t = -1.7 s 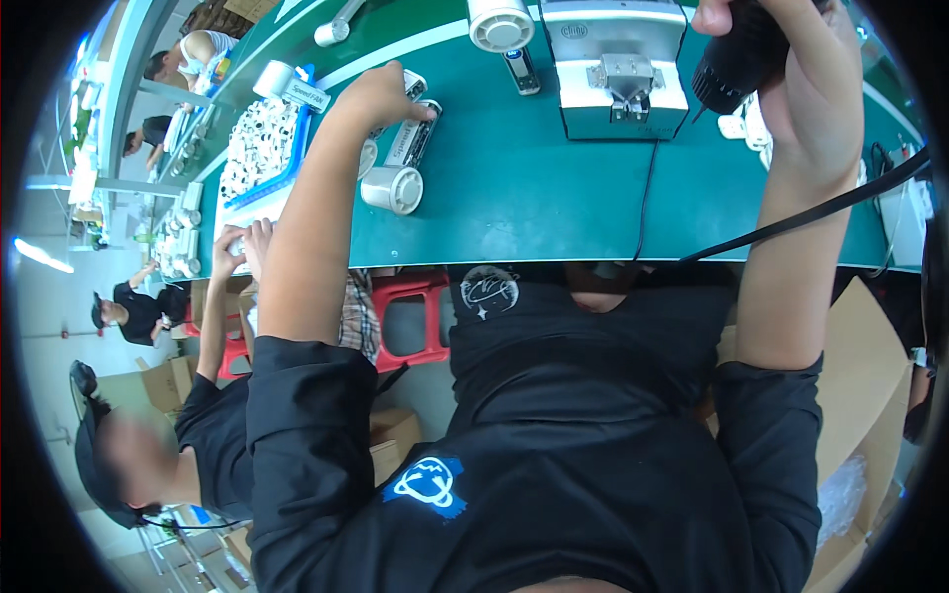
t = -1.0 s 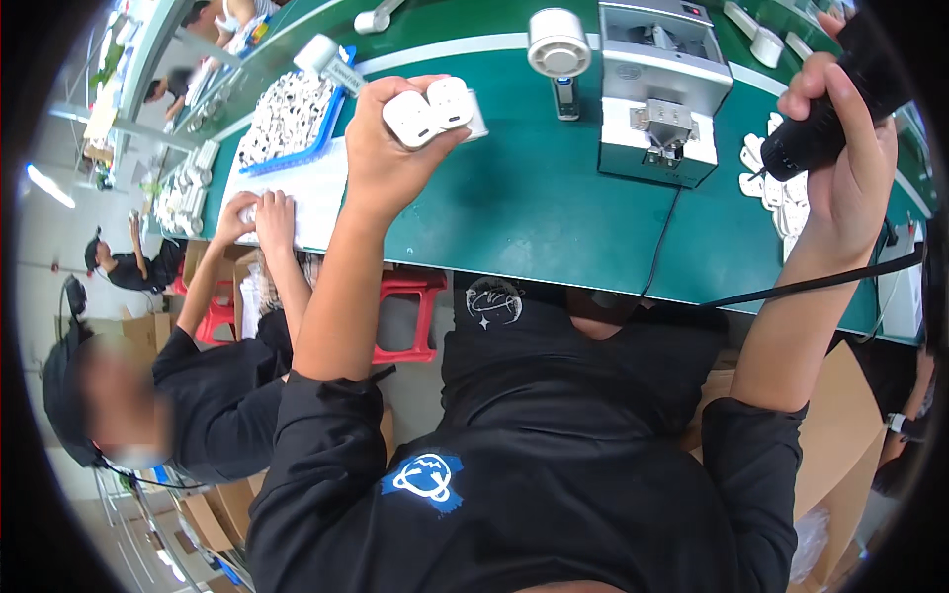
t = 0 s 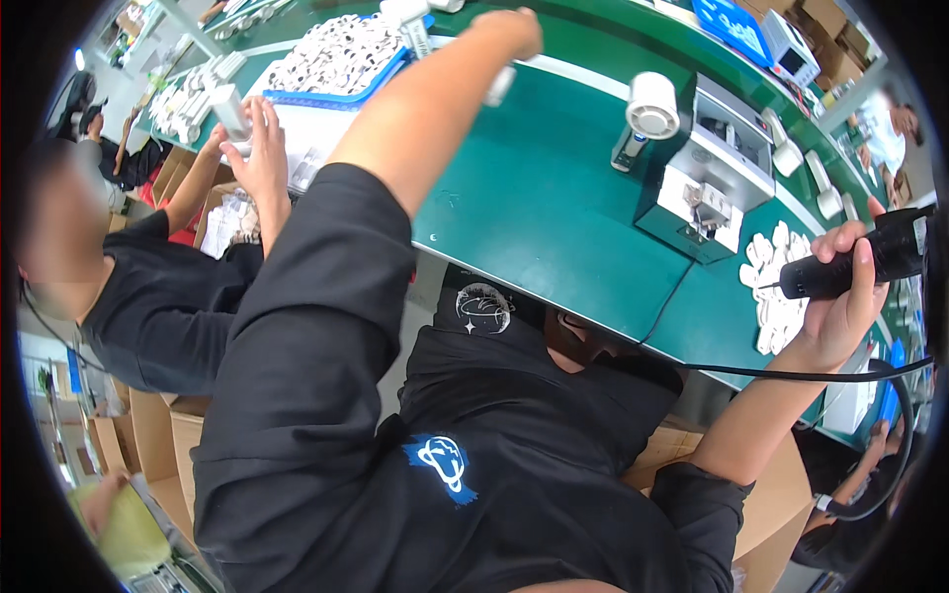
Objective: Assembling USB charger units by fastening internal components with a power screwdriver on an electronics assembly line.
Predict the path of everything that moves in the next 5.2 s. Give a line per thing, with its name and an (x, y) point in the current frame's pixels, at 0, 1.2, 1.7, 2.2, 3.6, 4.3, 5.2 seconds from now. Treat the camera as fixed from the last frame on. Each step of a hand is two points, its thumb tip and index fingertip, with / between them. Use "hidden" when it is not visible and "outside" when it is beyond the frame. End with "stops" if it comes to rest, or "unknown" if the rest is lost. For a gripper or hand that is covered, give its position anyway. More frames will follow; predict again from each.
black electric screwdriver: (863, 256) (843, 158) (833, 151) (833, 151) (833, 151) (833, 151) (818, 221)
pair of white handheld fans: (500, 82) (468, 94) (468, 94) (468, 94) (468, 94) hidden hidden
white handheld fan: hidden (761, 128) (761, 128) (795, 147) (636, 248) (661, 250) (663, 239)
small white end cap: hidden hidden hidden hidden hidden (721, 229) (672, 235)
left hand: (520, 47)/(515, 31) (552, 90)/(565, 90) (556, 91)/(568, 93) (566, 104)/(581, 97) (665, 285)/(674, 225) (670, 276)/(675, 208) (678, 264)/(676, 208)
right hand: (861, 243)/(865, 197) (764, 213)/(777, 174) (792, 129)/(796, 126) (808, 155)/(812, 152) (757, 274)/(756, 272) (731, 238)/(739, 221) (842, 186)/(826, 138)

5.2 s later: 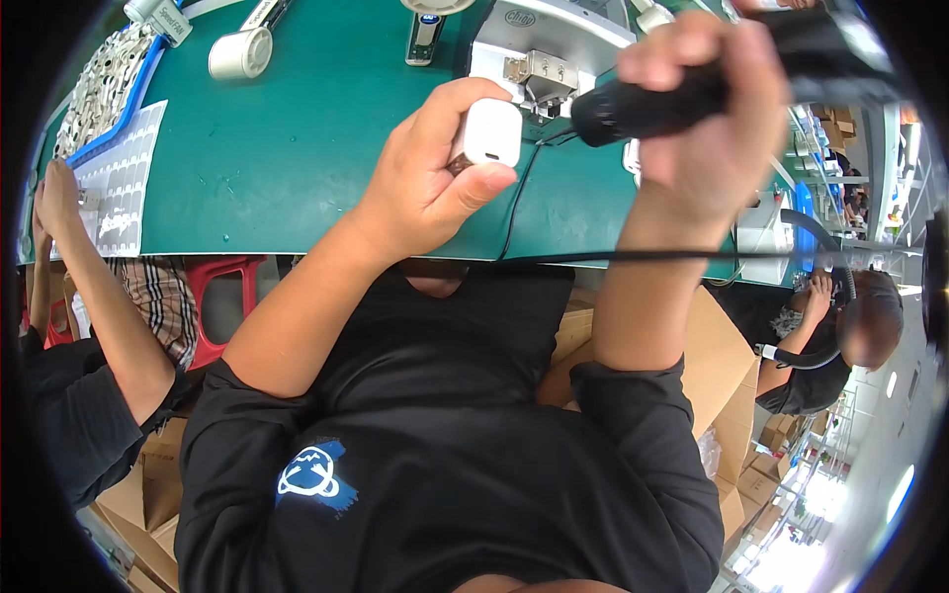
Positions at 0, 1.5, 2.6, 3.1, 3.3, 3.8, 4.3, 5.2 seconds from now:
black electric screwdriver: (719, 82) (716, 89) (694, 58) (775, 64) (760, 15) outside stops
white handheld fan: (483, 139) (497, 137) (504, 141) (242, 59) (166, 81) (149, 124) (149, 124) hidden
small white end cap: (494, 132) (513, 127) (515, 134) outside hidden hidden hidden hidden
left hand: (512, 171)/(493, 93) (526, 175)/(513, 81) (541, 190)/(523, 99) (243, 9)/outside (214, 4)/(192, 10) (214, 7)/(217, 4) (376, 103)/(384, 97) (351, 122)/(324, 149)
right hand: (777, 42)/outside (820, 67)/(772, 2) unknown

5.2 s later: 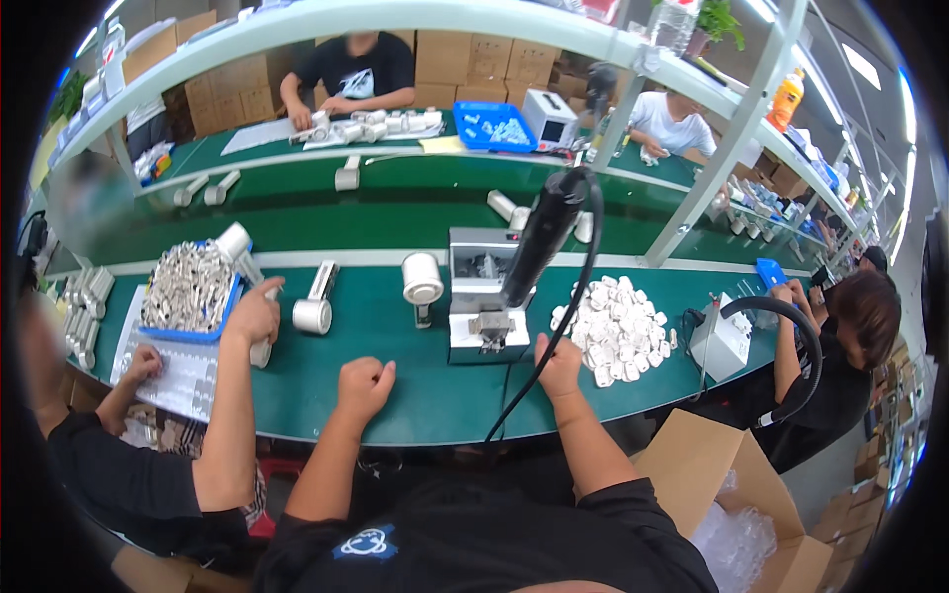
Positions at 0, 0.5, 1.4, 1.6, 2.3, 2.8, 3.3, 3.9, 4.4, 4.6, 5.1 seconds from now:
black electric screwdriver: (544, 237) (544, 237) (544, 237) (544, 237) (544, 237) (544, 237) (544, 237) (544, 237) (544, 237) (544, 237) (521, 282)
white handheld fan: (509, 209) (509, 209) (509, 209) (509, 209) (495, 203) (640, 282) (475, 403) (425, 373) (452, 380) (455, 380) (440, 379)
left hand: (391, 365)/(376, 382) (398, 366)/(384, 381) (389, 370)/(377, 385) (396, 364)/(383, 380) (377, 354)/(388, 345) (373, 362)/(387, 355) (452, 409)/(452, 353) (442, 385)/(424, 346) (469, 408)/(439, 352) (466, 409)/(440, 352) (445, 392)/(440, 351)
right hand: (540, 337)/(548, 358) (548, 335)/(552, 353) (553, 333)/(555, 352) (571, 334)/(570, 356) (493, 217)/(495, 193) (644, 283)/(626, 261) (531, 398)/(499, 373) (580, 302)/(575, 291) (451, 361)/(447, 350) (445, 378)/(443, 363) (510, 232)/(518, 205)

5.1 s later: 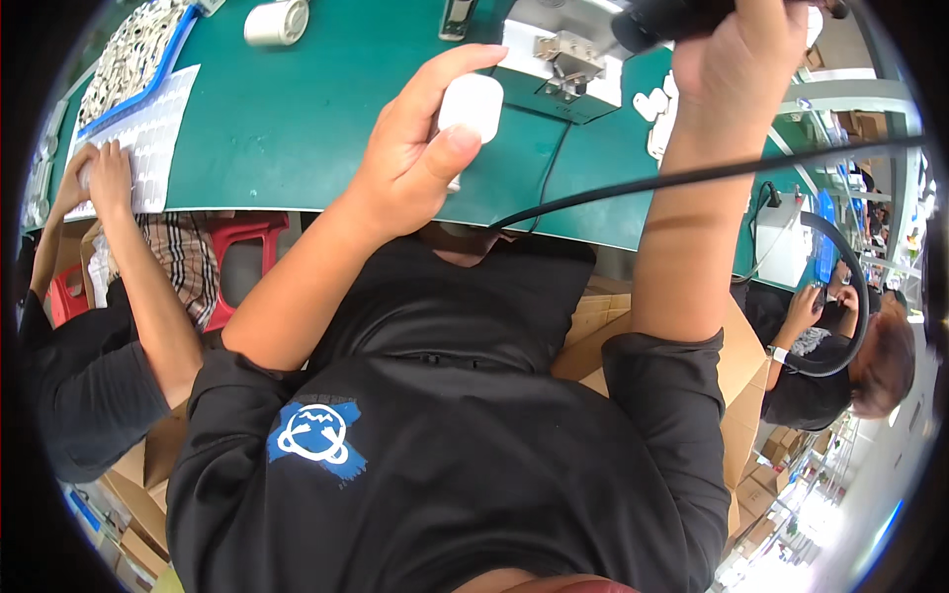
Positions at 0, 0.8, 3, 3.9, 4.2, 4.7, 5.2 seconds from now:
black electric screwdriver: (697, 15) (761, 97) (734, 62) (738, 78) (820, 87) outside outside
white handheld fan: (467, 119) (510, 129) (505, 122) (506, 135) (352, 6) (230, 47) (230, 47)
small white end cap: (472, 107) (524, 124) (512, 121) (524, 134) outside hidden hidden
left hand: (491, 134)/(500, 61) (548, 170)/(534, 92) (533, 172)/(526, 83) (548, 188)/(536, 98) (388, 19)/(363, 8) outside outside

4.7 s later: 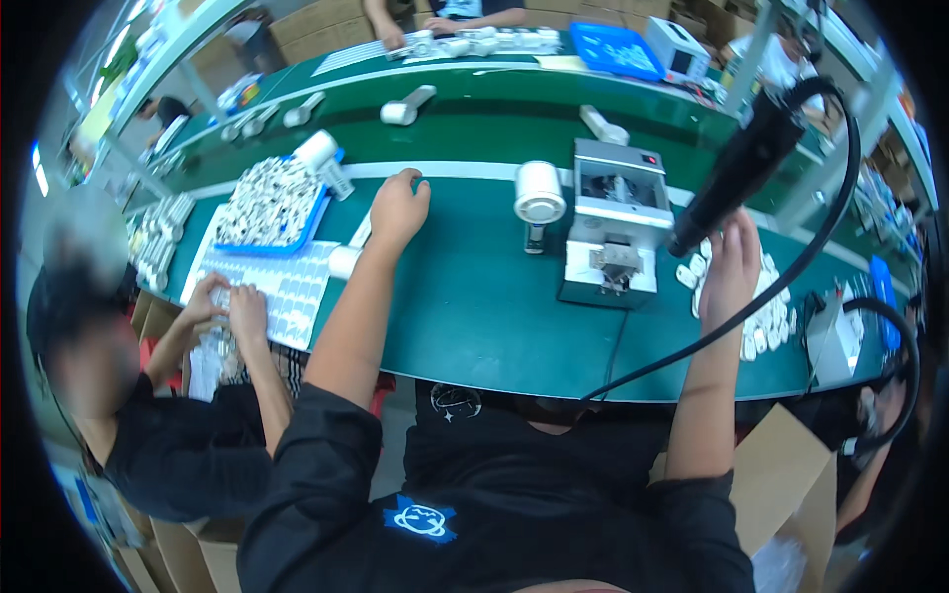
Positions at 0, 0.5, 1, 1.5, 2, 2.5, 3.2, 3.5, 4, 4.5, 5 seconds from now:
black electric screwdriver: (737, 170) (737, 170) (737, 170) (737, 170) (737, 170) (737, 170) (737, 170) (737, 157) (704, 186) (721, 189) (702, 192)
white handheld fan: (602, 126) (602, 126) (640, 129) (764, 342) (557, 325) (553, 334) (540, 354) (531, 322) (523, 306) (523, 322) (524, 326)
small white end cap: hidden hidden hidden hidden hidden hidden (567, 344) (560, 296) (541, 286) (553, 292) (548, 292)
left hand: (423, 183)/(414, 176) (481, 201)/(481, 193) (487, 197)/(489, 192) (460, 191)/(473, 193) (484, 350)/(496, 286) (556, 346)/(555, 292) (587, 381)/(589, 316) (583, 333)/(573, 279) (572, 317)/(551, 262) (582, 321)/(562, 269) (581, 321)/(558, 269)
right hand: (723, 224)/(722, 197) (619, 158)/(619, 132) (634, 142)/(640, 124) (770, 342)/(744, 298) (628, 314)/(613, 290) (694, 264)/(695, 258) (578, 344)/(579, 322) (698, 166)/(738, 136) (657, 193)/(663, 156) (661, 204)/(672, 164) (649, 210)/(662, 176)

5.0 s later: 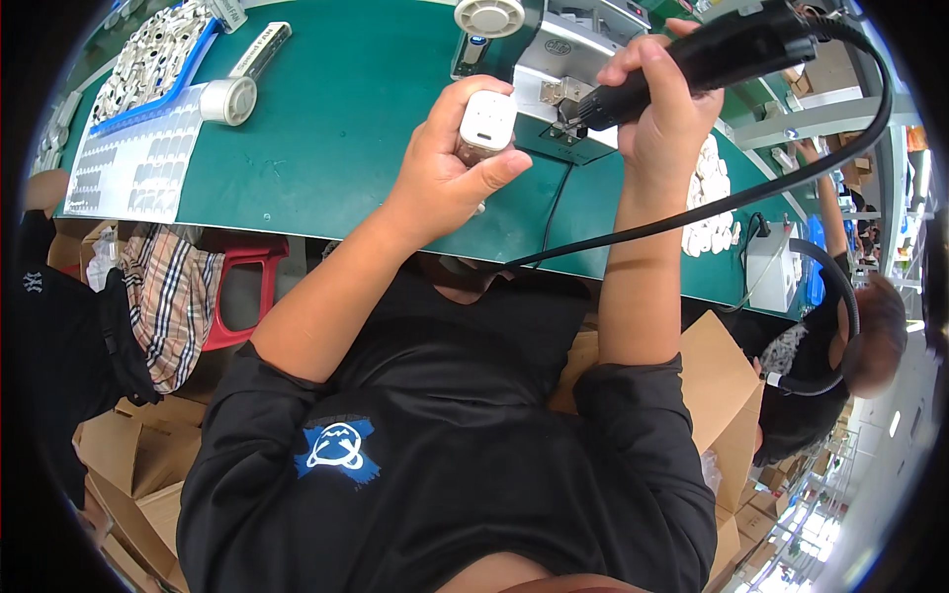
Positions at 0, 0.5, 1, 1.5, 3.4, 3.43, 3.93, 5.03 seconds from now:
black electric screwdriver: (694, 67) (779, 111) (731, 64) (723, 59) (744, 56) (745, 58) (761, 95) (747, 106)
white handheld fan: (483, 129) (526, 145) (540, 152) (499, 135) (545, 146) (546, 147) (511, 146) outside
small white end cap: (488, 119) (534, 136) (551, 146) (505, 127) (555, 142) (556, 142) (540, 129) hidden
left hand: (531, 162)/(505, 91) (565, 182)/(546, 109) (575, 191)/(560, 115) (547, 173)/(524, 104) (579, 187)/(565, 111) (578, 187)/(565, 111) (507, 195)/(504, 115) (243, 18)/(234, 8)

